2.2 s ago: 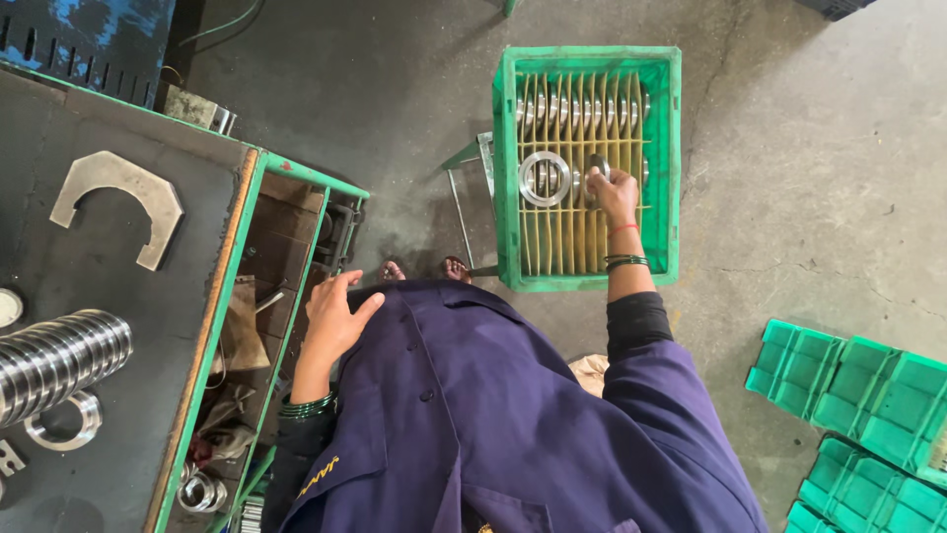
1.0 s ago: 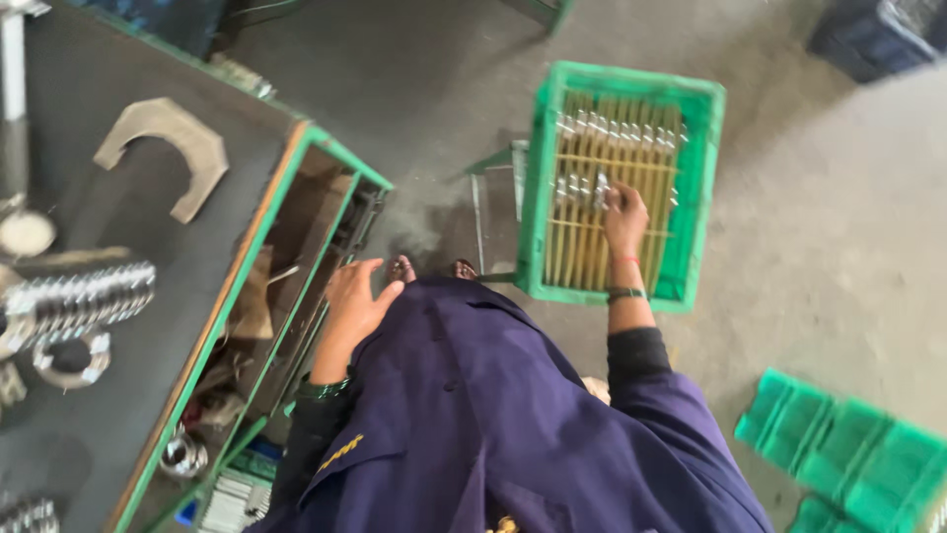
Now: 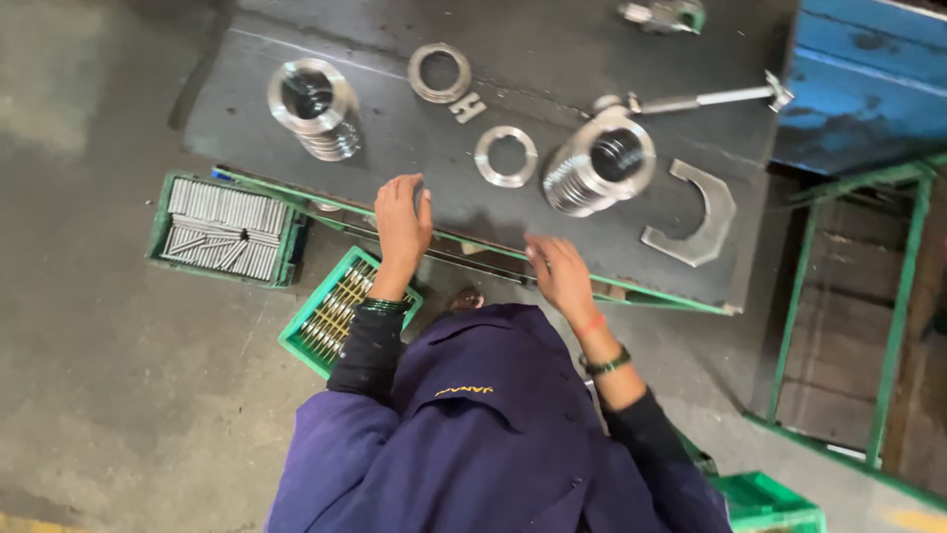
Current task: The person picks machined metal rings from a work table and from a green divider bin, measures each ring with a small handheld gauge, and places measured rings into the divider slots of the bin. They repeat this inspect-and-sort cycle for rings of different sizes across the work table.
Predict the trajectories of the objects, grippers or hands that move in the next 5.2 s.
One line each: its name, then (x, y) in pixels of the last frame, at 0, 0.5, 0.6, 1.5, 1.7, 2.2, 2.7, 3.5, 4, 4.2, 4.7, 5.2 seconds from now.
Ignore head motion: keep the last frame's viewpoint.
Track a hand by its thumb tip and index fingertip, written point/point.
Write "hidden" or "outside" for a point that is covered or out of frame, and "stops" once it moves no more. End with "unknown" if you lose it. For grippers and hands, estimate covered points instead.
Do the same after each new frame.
machined steel ring: (506, 155) (482, 115) (479, 115) (468, 144) (490, 201) (652, 407) outside hidden hidden hidden hidden hidden
left hand: (428, 190)/(420, 171) (310, 87)/(285, 52) (306, 87)/(287, 66) (303, 86)/(248, 31) (355, 122)/(316, 80) (579, 286)/(590, 262) (632, 390)/(642, 372) (639, 386)/(644, 367) (530, 276)/(526, 259) (471, 240)/(464, 224) (318, 111)/(301, 79) (296, 100)/(296, 104)
right hand: (528, 250)/(527, 236) (454, 129)/(455, 110) (452, 129)/(453, 110) (461, 149)/(459, 134) (498, 186)/(493, 182) (675, 410)/(675, 411) outside (750, 531)/(755, 528) (620, 285)/(621, 275) (530, 247)/(530, 237) (443, 96)/(418, 51) (452, 108)/(461, 92)

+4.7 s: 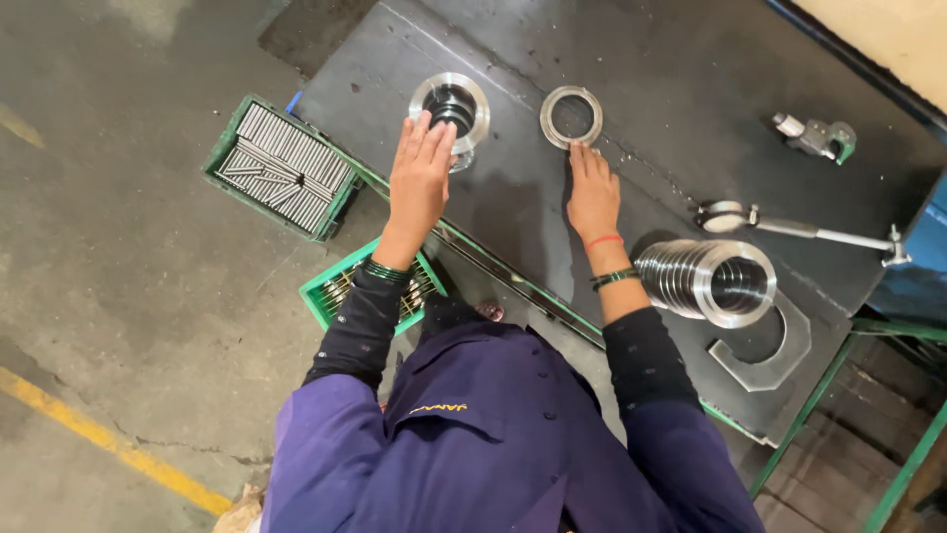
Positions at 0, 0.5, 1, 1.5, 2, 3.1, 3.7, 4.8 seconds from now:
small H-shaped metal gauge: (575, 169) (588, 182) (556, 253) (581, 312) (608, 335) (573, 318) (595, 304) (577, 306)
machined steel ring: (450, 111) (451, 120) (522, 279) (558, 338) (568, 366) (562, 343) (539, 328) (528, 215)
left hand: (453, 156)/(451, 124) (445, 155)/(441, 154) (517, 263)/(503, 284) (552, 320)/(524, 341) (550, 348)/(523, 369) (558, 326)/(543, 339) (510, 300)/(501, 332) (555, 218)/(541, 218)
right hand: (575, 174)/(571, 126) (578, 186)/(594, 176) (569, 252)/(561, 260) (610, 314)/(597, 326) (641, 347)/(626, 349) (591, 329)/(601, 341) (627, 301)/(602, 312) (598, 296)/(576, 304)

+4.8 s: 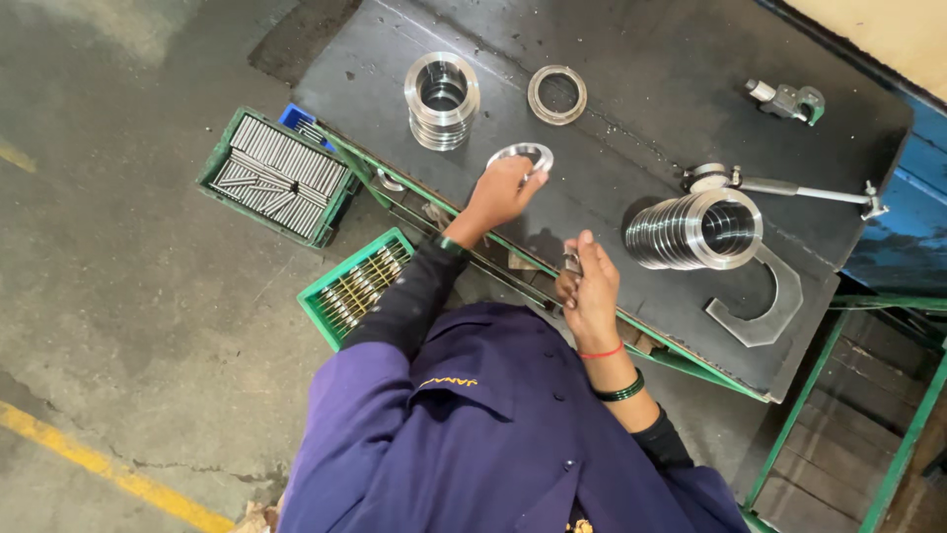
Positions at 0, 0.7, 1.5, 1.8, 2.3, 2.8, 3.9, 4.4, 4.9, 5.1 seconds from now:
small H-shaped metal gauge: (573, 265) (570, 247) (607, 251) (603, 243) (552, 288) (596, 268) (581, 273) (584, 252) (583, 250) (600, 257)
machined steel ring: (441, 87) (445, 69) (557, 245) (546, 231) (545, 235) (555, 260) (517, 138) stops
machined steel ring: hidden hidden (437, 87) (437, 87) (437, 87) (437, 87) (437, 87) (436, 69) (558, 240) (558, 239)
left hand: (546, 169)/(532, 173) (455, 88)/(442, 77) (544, 221)/(523, 250) (516, 201)/(509, 232) (502, 203)/(500, 238) (543, 236)/(519, 261) (518, 142)/(514, 118) (449, 83)/(441, 82) (551, 227)/(529, 248) (534, 220)/(522, 253)
right hand: (591, 236)/(571, 249) (588, 220)/(571, 235) (626, 222)/(611, 238) (626, 213)/(604, 228) (577, 241)/(570, 248) (606, 241)/(597, 249) (602, 252)/(585, 264) (604, 228)/(585, 240) (595, 220)/(589, 231) (625, 225)/(603, 239)

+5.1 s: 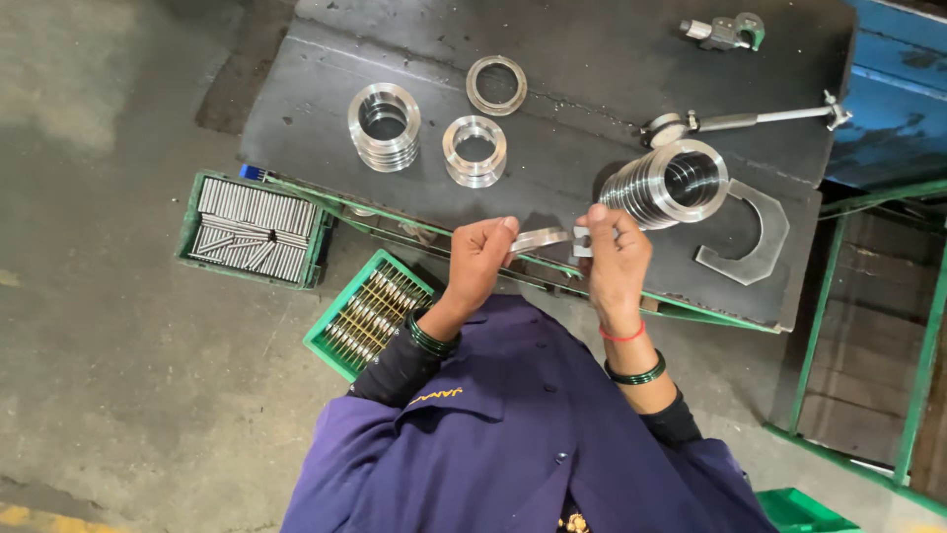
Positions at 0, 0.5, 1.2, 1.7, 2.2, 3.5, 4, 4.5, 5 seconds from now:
small H-shaped metal gauge: (584, 241) (569, 249) (547, 260) (596, 267) (582, 279) (598, 249) (589, 265) (580, 269) (548, 274)
machined steel ring: (537, 240) (539, 230) (536, 263) (478, 154) (471, 128) stops
machined steel ring: (383, 118) (383, 118) (383, 118) (383, 118) (383, 118) (547, 257) (531, 268) (547, 268) (526, 246)
left hand: (510, 222)/(508, 257) (492, 230)/(505, 262) (524, 237)/(536, 266) (507, 158)/(491, 172) (479, 146)/(464, 119) (519, 236)/(509, 272) (509, 248)/(524, 278) (528, 254)/(518, 280) (480, 237)/(483, 272)
right hand: (602, 205)/(583, 223) (554, 236)/(556, 270) (551, 245)/(563, 256) (607, 243)/(600, 251) (593, 260)/(591, 267) (605, 217)/(598, 234) (554, 261)/(549, 243) (586, 241)/(585, 249) (567, 243)/(560, 264)

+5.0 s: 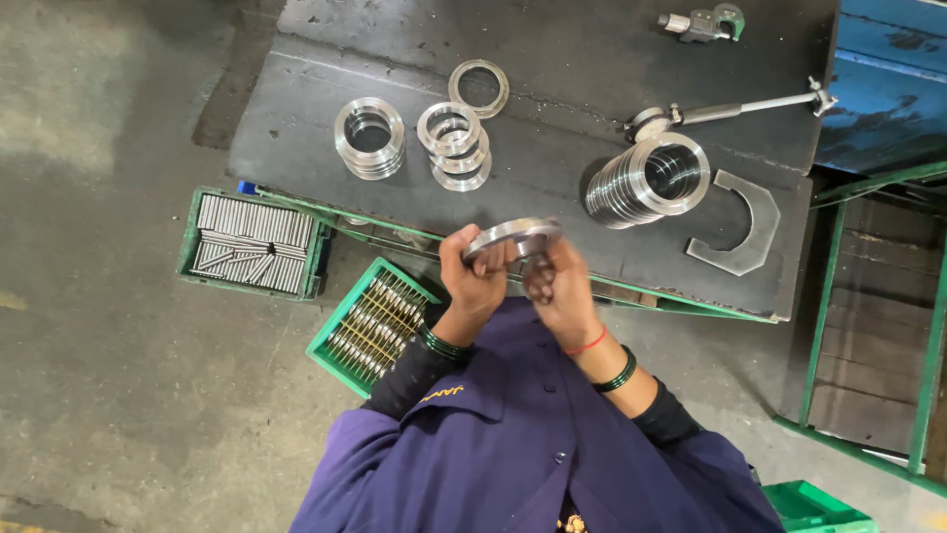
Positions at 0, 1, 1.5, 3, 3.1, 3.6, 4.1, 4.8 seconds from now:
small H-shaped metal gauge: (536, 266) (534, 220) (521, 201) stops
machined steel ring: (462, 166) hidden hidden (583, 416) (593, 438) outside outside outside
machined steel ring: (459, 147) hidden hidden (598, 413) (607, 437) outside outside outside
machined steel ring: (448, 129) hidden hidden (634, 421) (644, 451) outside outside outside
machined steel ring: (511, 240) (453, 134) (457, 151) (616, 403) (626, 430) outside outside outside
left hand: (467, 234)/(472, 268) (483, 181)/(472, 135) (470, 175)/(474, 151) (579, 410)/(603, 396) (589, 430)/(614, 420) (718, 496)/(755, 474) (641, 453)/(650, 431) (636, 459)/(640, 435)
right hand: (552, 236)/(547, 257) (531, 200)/(531, 199) (536, 218)/(542, 202) (587, 448)/(590, 409) (594, 467)/(606, 429) outside outside outside

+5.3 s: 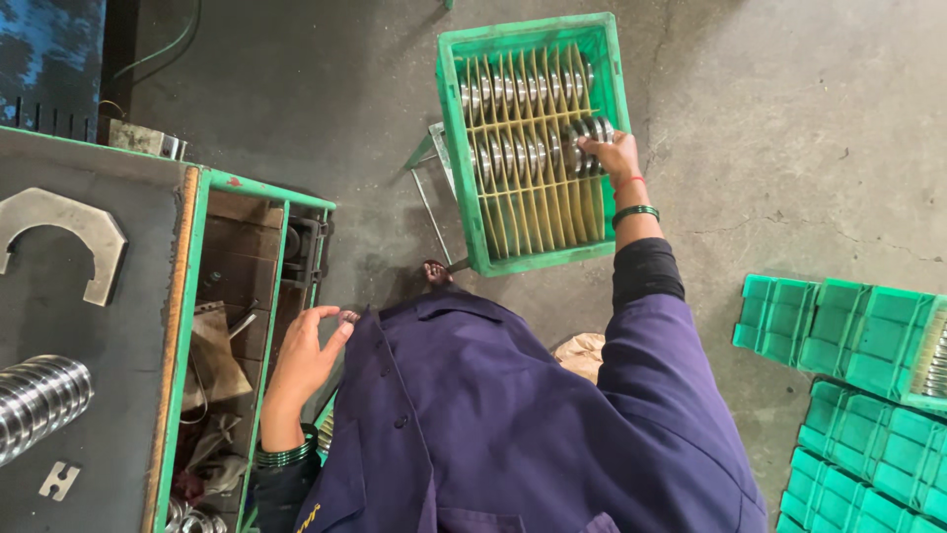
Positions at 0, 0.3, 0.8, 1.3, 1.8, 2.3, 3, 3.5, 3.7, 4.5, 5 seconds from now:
small H-shaped metal gauge: (59, 480) (59, 480) (59, 480) (59, 480) (59, 480) (59, 480) (22, 471) outside outside outside outside
machined steel ring: (608, 141) (618, 139) (604, 144) (626, 153) (595, 142) hidden hidden hidden hidden hidden hidden
left hand: (348, 327)/(332, 310) (347, 329)/(330, 313) (352, 330)/(337, 315) (346, 330)/(329, 315) (342, 321)/(327, 305) (231, 382)/(225, 385) outside outside outside outside outside
right hand: (570, 130)/(576, 125) (585, 124)/(586, 123) (575, 127)/(573, 137) (620, 123)/(616, 136) (605, 187)/(614, 183) (305, 284)/(303, 274) (14, 496)/outside outside outside outside outside

